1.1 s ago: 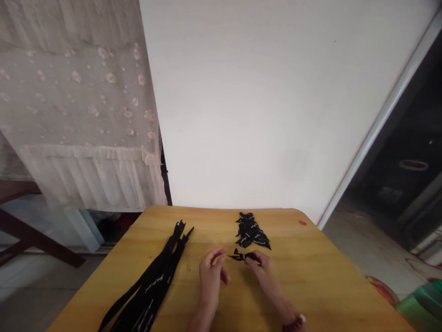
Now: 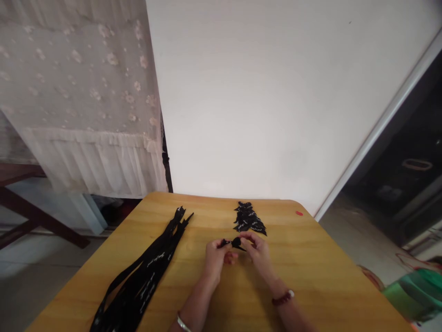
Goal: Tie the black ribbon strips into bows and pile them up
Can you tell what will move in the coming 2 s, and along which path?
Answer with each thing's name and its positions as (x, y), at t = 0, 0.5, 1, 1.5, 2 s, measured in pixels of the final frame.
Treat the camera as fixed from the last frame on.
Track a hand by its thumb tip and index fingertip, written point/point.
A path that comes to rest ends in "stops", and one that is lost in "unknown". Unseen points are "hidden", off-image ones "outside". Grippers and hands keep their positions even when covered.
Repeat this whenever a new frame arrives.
right hand: (242, 237)/(241, 236) (236, 242)/(238, 249) (236, 242)/(240, 247) stops

